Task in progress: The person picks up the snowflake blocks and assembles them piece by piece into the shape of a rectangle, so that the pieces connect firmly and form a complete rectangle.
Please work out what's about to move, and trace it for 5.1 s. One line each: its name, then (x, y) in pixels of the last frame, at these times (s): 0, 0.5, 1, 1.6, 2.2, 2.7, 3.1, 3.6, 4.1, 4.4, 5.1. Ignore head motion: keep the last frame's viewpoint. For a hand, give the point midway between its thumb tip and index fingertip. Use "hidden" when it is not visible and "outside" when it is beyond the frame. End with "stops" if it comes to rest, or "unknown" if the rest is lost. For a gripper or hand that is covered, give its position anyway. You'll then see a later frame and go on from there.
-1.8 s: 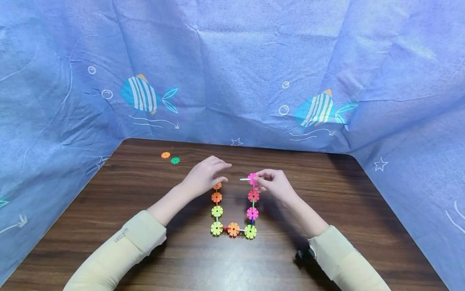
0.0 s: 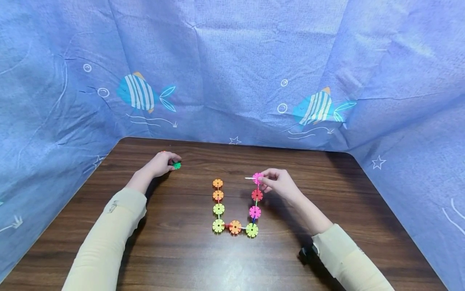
green snowflake block: (177, 166) (180, 162) (191, 161) (214, 164) (230, 170) (237, 173) (240, 174) stops
left hand: (176, 164) (180, 163) (192, 158) (213, 162) (228, 169) (235, 174) (239, 175) (240, 175) (240, 176) (241, 177) (232, 170)

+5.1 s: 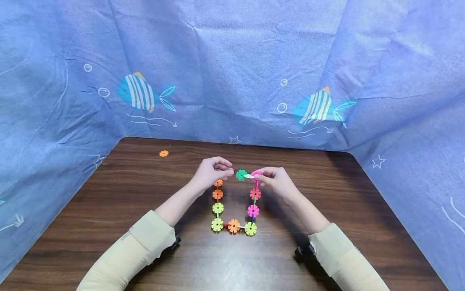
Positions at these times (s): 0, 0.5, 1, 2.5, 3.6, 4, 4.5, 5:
orange snowflake block: (163, 154) (163, 154) hidden (165, 154) (167, 165) (166, 166) (174, 165) (189, 165)
left hand: (232, 170) (213, 159) (187, 149) (163, 159) (166, 166) (165, 167) (173, 164) (189, 164)

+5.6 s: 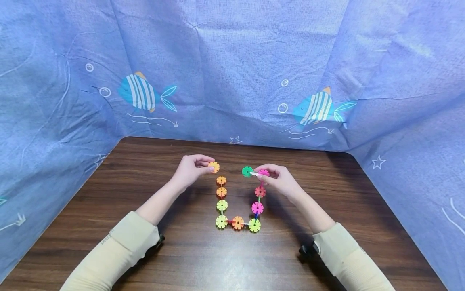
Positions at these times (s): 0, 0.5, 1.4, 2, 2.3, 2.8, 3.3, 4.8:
orange snowflake block: (214, 167) (227, 169) (234, 169) (236, 171) (236, 171) (237, 173) (237, 174) (242, 173)
left hand: (214, 166) (227, 167) (234, 167) (237, 170) (238, 172) (240, 174) (238, 175) (233, 172)

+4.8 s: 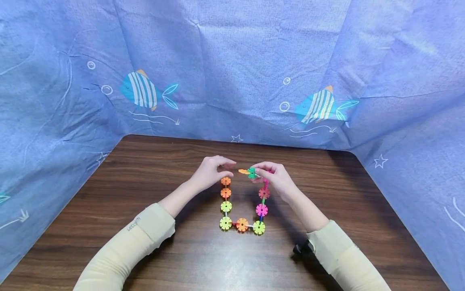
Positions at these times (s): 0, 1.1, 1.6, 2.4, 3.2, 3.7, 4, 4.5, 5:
multicolored snowflake block frame: (244, 202) (244, 199) (245, 196) (246, 196) (246, 197) (248, 199) (247, 200) (242, 185) (238, 166)
green snowflake block: (252, 173) (253, 171) (255, 168) (253, 170) (252, 171) (251, 171) (252, 172) (247, 164) (238, 144)
orange snowflake block: (243, 171) (245, 169) (245, 169) (243, 170) (242, 171) (241, 173) (242, 174) (237, 163) (228, 145)
left hand: (235, 170) (225, 176) (227, 168) (231, 168) (233, 169) (235, 170) (235, 170) (229, 160) (219, 143)
right hand: (253, 170) (253, 170) (250, 171) (248, 173) (247, 174) (246, 175) (246, 175) (257, 170) (259, 181)

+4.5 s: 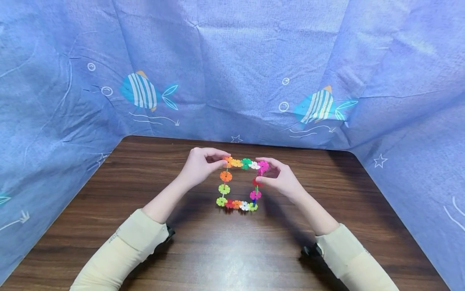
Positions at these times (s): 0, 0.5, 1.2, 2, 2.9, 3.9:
multicolored snowflake block frame: (242, 185) (238, 166) (235, 158) (235, 164) (238, 178) (240, 185)
green snowflake block: (246, 164) (237, 144) (226, 136) (215, 150) (217, 172) (218, 182)
orange snowflake block: (237, 163) (227, 145) (218, 139) (211, 157) (216, 179) (218, 189)
left hand: (229, 160) (218, 143) (206, 140) (205, 164) (213, 189) (216, 196)
right hand: (256, 170) (259, 180) (263, 178) (268, 163) (265, 164) (260, 175)

